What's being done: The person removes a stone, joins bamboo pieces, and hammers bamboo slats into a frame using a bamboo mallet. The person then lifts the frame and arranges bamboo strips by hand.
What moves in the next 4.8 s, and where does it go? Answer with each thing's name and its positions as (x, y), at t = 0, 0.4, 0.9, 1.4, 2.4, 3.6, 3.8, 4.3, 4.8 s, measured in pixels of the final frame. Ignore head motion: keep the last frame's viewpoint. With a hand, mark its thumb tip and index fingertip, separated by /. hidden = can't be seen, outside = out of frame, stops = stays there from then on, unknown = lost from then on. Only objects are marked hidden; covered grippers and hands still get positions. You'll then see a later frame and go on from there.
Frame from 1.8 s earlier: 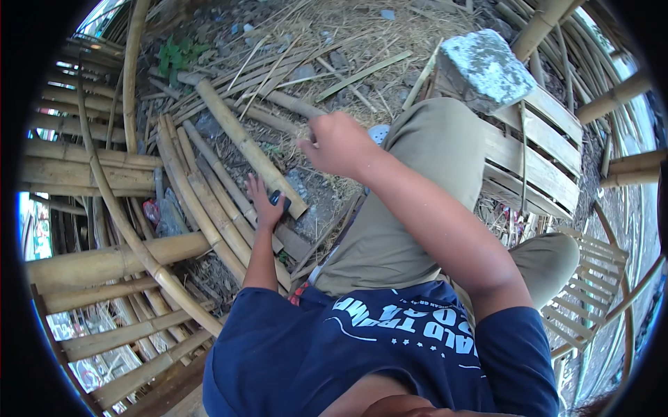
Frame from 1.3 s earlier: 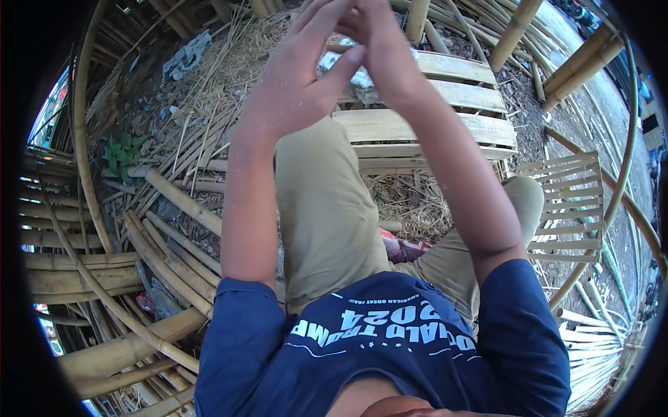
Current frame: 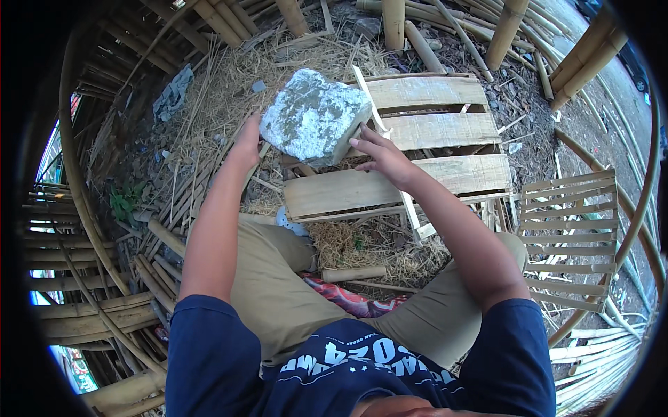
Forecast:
grey-white stone block: (315, 117) (311, 120) (307, 127) (315, 124) (233, 171) (261, 185) stops
L-shaped joined bamboo strips: (402, 188) (402, 188) (402, 188) (402, 188) (402, 188) (402, 188) (402, 188) (402, 188) (404, 204)
left hand: (260, 110)/(277, 119) (258, 107)/(277, 118) (266, 114)/(279, 122) (282, 114)/(287, 120) (238, 161)/(214, 146) (238, 142)/(215, 143) (340, 118)/(334, 79) (384, 224)/(386, 189) (417, 230)/(409, 223)
right hand: (353, 141)/(364, 128) (354, 135)/(358, 131) (362, 126)/(355, 126) (371, 118)/(367, 123) (375, 140)/(371, 158) (364, 150)/(361, 166) (412, 114)/(380, 129) (446, 231)/(451, 226) (443, 239)/(441, 221)

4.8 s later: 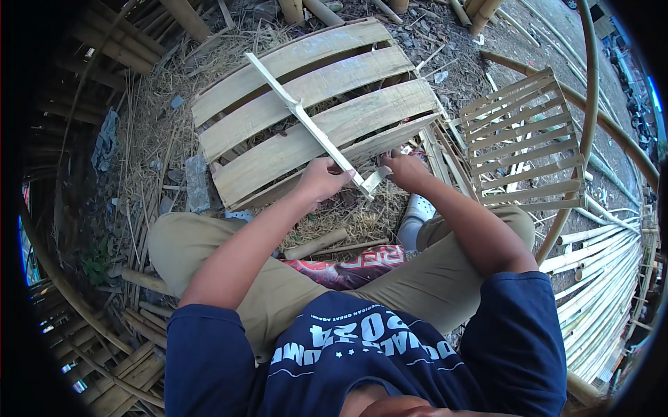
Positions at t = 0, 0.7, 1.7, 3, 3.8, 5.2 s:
L-shaped joined bamboo strips: (339, 158) (314, 155) (285, 109) (249, 149) (229, 153) (219, 172)
left hand: (355, 176)/(346, 173) (317, 163)/(320, 157) (261, 105)/(281, 101) (248, 153)/(249, 134) (228, 159)/(226, 140) (301, 138)/(299, 121)
right hand: (391, 180)/(383, 163) (403, 176)/(393, 155) (391, 113)/(377, 94) (334, 153)/(317, 142) (377, 156)/(380, 137) (444, 114)/(447, 106)

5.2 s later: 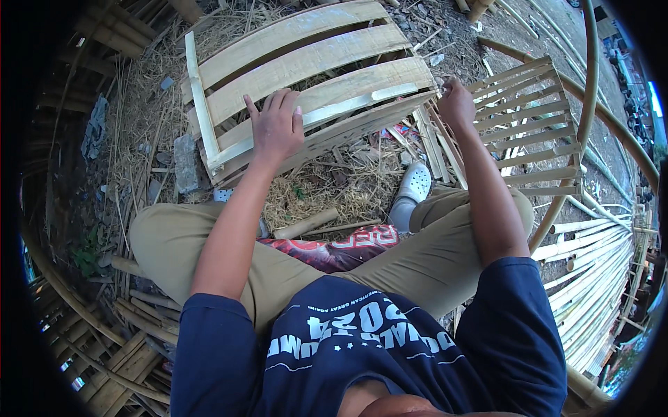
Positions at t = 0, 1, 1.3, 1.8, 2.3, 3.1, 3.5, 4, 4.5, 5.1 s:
L-shaped joined bamboo strips: (210, 144) (206, 129) stops
left hand: (295, 111)/(294, 94) (301, 146)/(309, 88) (294, 146)/(302, 87) (287, 146)/(293, 83) (284, 147)/(290, 83) (288, 152)/(291, 87) (290, 152)/(294, 89) unknown
right hand: (443, 95)/(446, 87) (411, 157)/(412, 152) (410, 152)/(413, 150) (415, 147)/(416, 144) (433, 136)/(434, 135) (419, 159)/(427, 158) (419, 154)/(431, 150) (443, 152)/(453, 150) (446, 147)/(455, 153) (517, 75)/(523, 83)

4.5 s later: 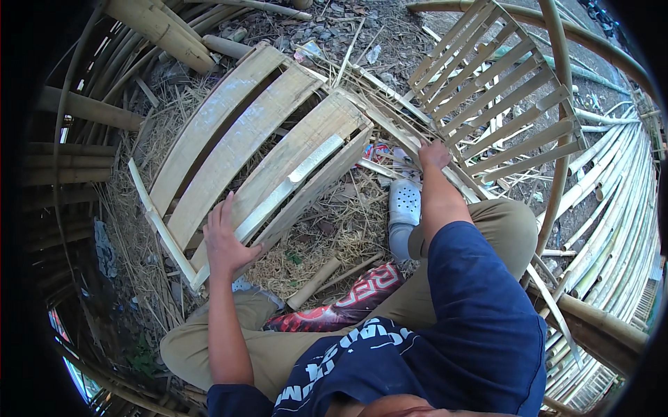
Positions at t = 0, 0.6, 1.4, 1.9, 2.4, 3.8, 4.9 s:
slatted bamboo frame: (496, 94) (498, 96) (490, 98) (490, 94) (495, 104) outside (486, 76)
left hand: (256, 244)/(231, 193) (276, 230)/(256, 180) (265, 200)/(253, 171) (266, 197)/(255, 171) (263, 196)/(253, 169) (361, 139)/(314, 89) unknown
right hand: (421, 144)/(434, 145) (456, 36)/(467, 41) (542, 142)/(533, 149) (549, 143)/(537, 151) (567, 164)/(555, 168) unknown

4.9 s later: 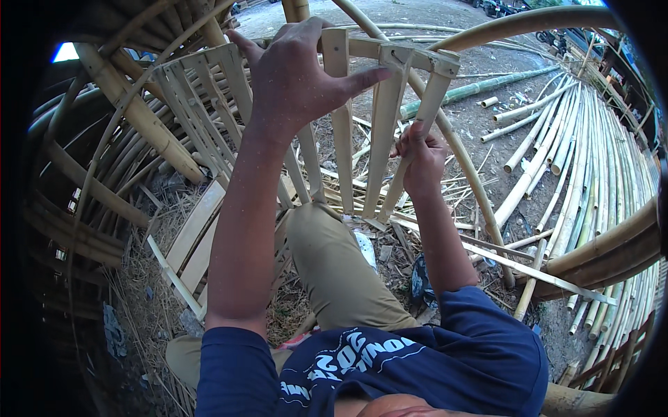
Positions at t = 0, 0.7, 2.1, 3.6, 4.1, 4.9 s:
slatted bamboo frame: (318, 130) (321, 140) (327, 214) (327, 184) (336, 191) (341, 192)
left hand: (379, 79)/(329, 36) (367, 98)/(317, 47) (384, 275)/(346, 235) (389, 219)/(345, 176) (409, 228)/(357, 184) (398, 226)/(358, 187)
right hand: (419, 119)/(405, 142) (381, 113)/(392, 108) (380, 263)/(400, 244) (400, 219)/(410, 194) (412, 244)/(424, 195) (407, 230)/(412, 192)

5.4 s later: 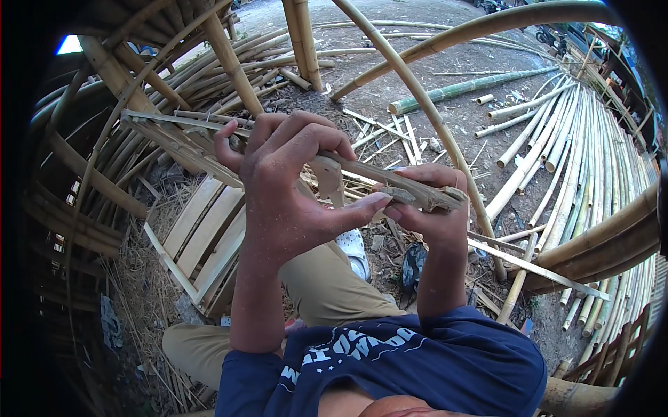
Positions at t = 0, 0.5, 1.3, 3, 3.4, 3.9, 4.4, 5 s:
slatted bamboo frame: (326, 169) (321, 171) (320, 173) (314, 178) (308, 169) (307, 177) (316, 177) (320, 173)
left hand: (376, 201)/(339, 161) (367, 203)/(329, 163) (368, 201)/(335, 163) (362, 205)/(349, 170) (353, 194)/(342, 164) (354, 199)/(341, 168) (341, 185)/(341, 166) (336, 185)/(340, 164)
right hand: (386, 210)/(390, 173) (379, 212)/(386, 173) (386, 210)/(388, 172) (380, 197)/(381, 175) (369, 192)/(377, 171) (364, 196)/(374, 174) stops

